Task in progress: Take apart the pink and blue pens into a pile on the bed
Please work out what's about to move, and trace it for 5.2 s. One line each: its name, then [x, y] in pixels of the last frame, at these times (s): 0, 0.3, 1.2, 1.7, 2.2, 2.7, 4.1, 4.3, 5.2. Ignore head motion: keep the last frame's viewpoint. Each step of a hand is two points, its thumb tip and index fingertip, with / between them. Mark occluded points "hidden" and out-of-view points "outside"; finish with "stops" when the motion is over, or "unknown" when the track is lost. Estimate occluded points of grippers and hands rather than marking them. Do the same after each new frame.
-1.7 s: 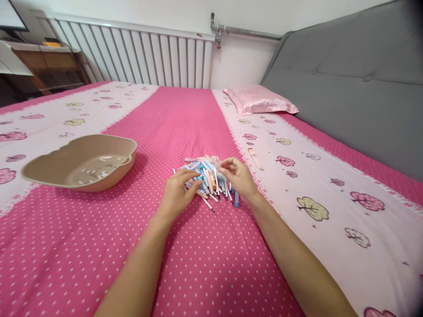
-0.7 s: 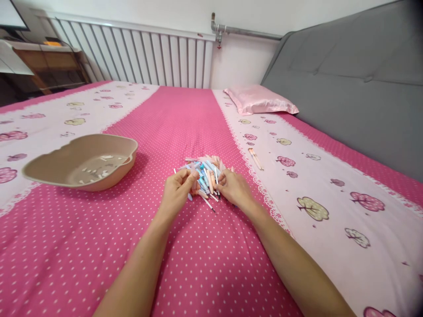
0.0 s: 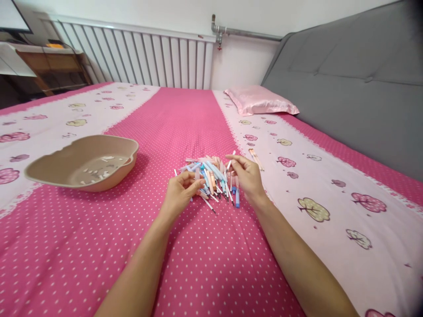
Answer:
pink pen grip section: [198, 178] [200, 178] [203, 184] [205, 184] [206, 185] [207, 184] [189, 174] [191, 176] [193, 176]
white pen refill: [230, 162] [243, 153] [229, 184] [232, 160] [227, 162] [211, 172] [185, 162] [187, 163] [190, 164]
pink pen barrel: hidden hidden hidden hidden hidden hidden [230, 173] [230, 173] [232, 161]
left hand: [208, 180]/[202, 180] [209, 184]/[206, 183] [209, 187]/[211, 186] [210, 187]/[211, 186] [211, 189]/[212, 187] [216, 191]/[217, 190] [200, 174]/[195, 168] [202, 175]/[197, 169] [204, 178]/[200, 172]
right hand: [232, 162]/[226, 157] [242, 151]/[237, 150] [221, 167]/[216, 162] [226, 160]/[219, 165] [222, 162]/[213, 166] [220, 166]/[212, 156] [234, 175]/[233, 176] [230, 176]/[235, 176] [234, 166]/[232, 167]

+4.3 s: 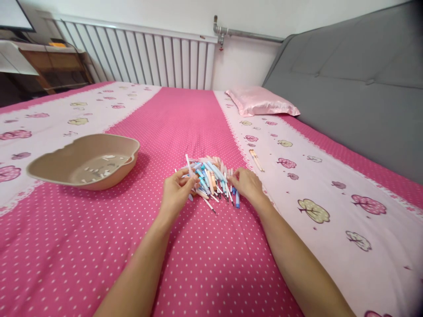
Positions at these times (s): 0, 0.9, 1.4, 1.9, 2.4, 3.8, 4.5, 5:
pink pen grip section: [192, 175] [194, 176] [199, 179] [209, 189] [212, 189] [211, 185] [214, 189] [213, 190]
white pen refill: [188, 163] [191, 164] [200, 167] [215, 177] [217, 176] hidden hidden hidden
pink pen barrel: [231, 173] [233, 161] [227, 156] [230, 154] [224, 156] [220, 162] stops
left hand: [202, 174]/[198, 169] [204, 178]/[201, 172] [208, 183]/[207, 175] [218, 195]/[218, 194] [219, 196]/[221, 193] [219, 194]/[212, 193] [219, 195]/[220, 196] [218, 194]/[221, 196]
right hand: [231, 176]/[235, 177] [234, 166]/[233, 167] [227, 164]/[227, 162] [226, 163]/[231, 145] [222, 168]/[228, 139] [214, 175]/[220, 147] [214, 174]/[216, 155] [217, 171]/[212, 153]

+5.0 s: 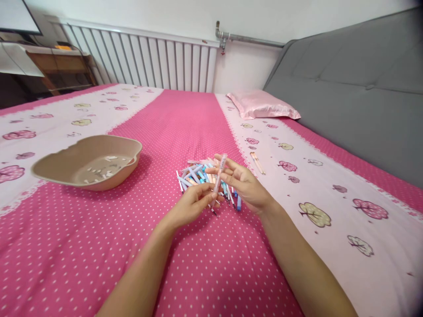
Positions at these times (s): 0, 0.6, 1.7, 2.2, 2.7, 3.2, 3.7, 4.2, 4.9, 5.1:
pink pen grip section: [215, 192] [216, 193] [215, 193] [214, 194] [215, 194] [213, 194] [212, 194] [196, 181] [199, 180] [200, 181]
pink pen barrel: [221, 166] [224, 167] [219, 166] [218, 165] [219, 165] [214, 169] [213, 169] [183, 159] [187, 157] [187, 159]
left hand: [220, 196]/[223, 199] [221, 196]/[222, 201] [219, 195]/[223, 197] [217, 192]/[222, 197] [220, 193]/[220, 201] [224, 199]/[213, 200] [225, 201]/[209, 201] [207, 179]/[194, 183] [209, 180]/[199, 181] [199, 173]/[193, 170]
right hand: [220, 173]/[214, 156] [215, 178]/[213, 164] [216, 177]/[213, 162] [218, 177]/[210, 161] [216, 179]/[211, 167] [211, 183]/[209, 171] [210, 185]/[207, 173] [203, 195]/[205, 181] [202, 199]/[204, 192] [203, 197]/[206, 192]

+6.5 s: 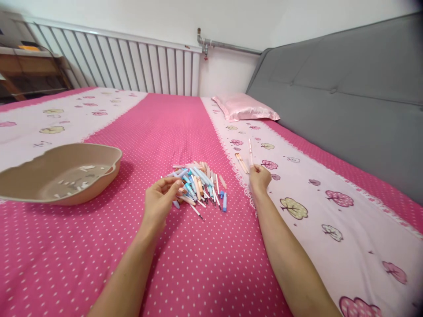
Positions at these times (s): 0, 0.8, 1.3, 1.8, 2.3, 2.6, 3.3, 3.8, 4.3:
pink pen grip section: [252, 161] [261, 199] hidden hidden hidden hidden hidden hidden hidden
pink pen barrel: [251, 147] [254, 190] hidden hidden hidden hidden hidden hidden hidden
left hand: [185, 181]/[181, 181] [143, 235]/[141, 226] outside/[123, 302] outside/[130, 283] outside/[131, 281] unknown
right hand: [253, 167]/[252, 165] [270, 209]/[267, 204] [272, 211]/[268, 209] [271, 208]/[267, 207] [286, 221]/[295, 214] [353, 251]/[357, 242] [390, 270]/[393, 259] stops

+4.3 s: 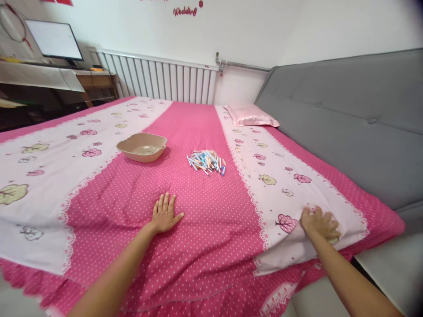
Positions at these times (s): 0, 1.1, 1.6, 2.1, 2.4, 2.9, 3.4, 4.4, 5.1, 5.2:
white pen refill: hidden hidden hidden hidden hidden hidden hidden [204, 169] [208, 156] [208, 148]
right hand: [309, 207]/[317, 207] [308, 207]/[317, 207] [308, 207]/[317, 207] [308, 206]/[317, 207] [296, 185]/[315, 183] [216, 148]/[215, 144] [205, 170]/[204, 169] [207, 173]/[210, 172] [212, 162]/[210, 158] [208, 154]/[208, 150]

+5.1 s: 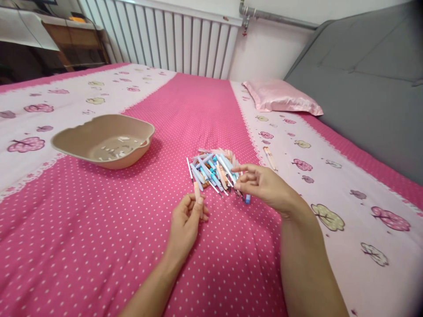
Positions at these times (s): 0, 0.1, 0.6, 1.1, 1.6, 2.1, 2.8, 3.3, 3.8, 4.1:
peach pen grip section: [198, 194] [201, 195] [210, 200] [210, 201] [213, 202] [208, 198] [207, 196] [206, 194] [202, 194] [202, 194]
white pen refill: [227, 172] [231, 157] [227, 155] [221, 164] [225, 170] [210, 182] [210, 181] [208, 180] [204, 179] [203, 180]
blue pen cap: [248, 198] [248, 198] [248, 198] [248, 198] [248, 198] [248, 198] [248, 198] [243, 197] [239, 194] [243, 197]
left hand: [204, 198]/[206, 201] [207, 200]/[209, 201] [213, 207]/[216, 202] [213, 208]/[216, 201] [215, 210]/[218, 206] [211, 207]/[214, 201] [211, 207]/[213, 203] [210, 204]/[212, 201] stops
right hand: [236, 187]/[230, 173] [231, 174]/[228, 160] [221, 175]/[239, 137] [218, 184]/[227, 139] [224, 179]/[228, 146] [225, 186]/[205, 169] [252, 179]/[250, 178] [240, 187]/[239, 186] [238, 183]/[234, 179] [242, 186]/[238, 181]

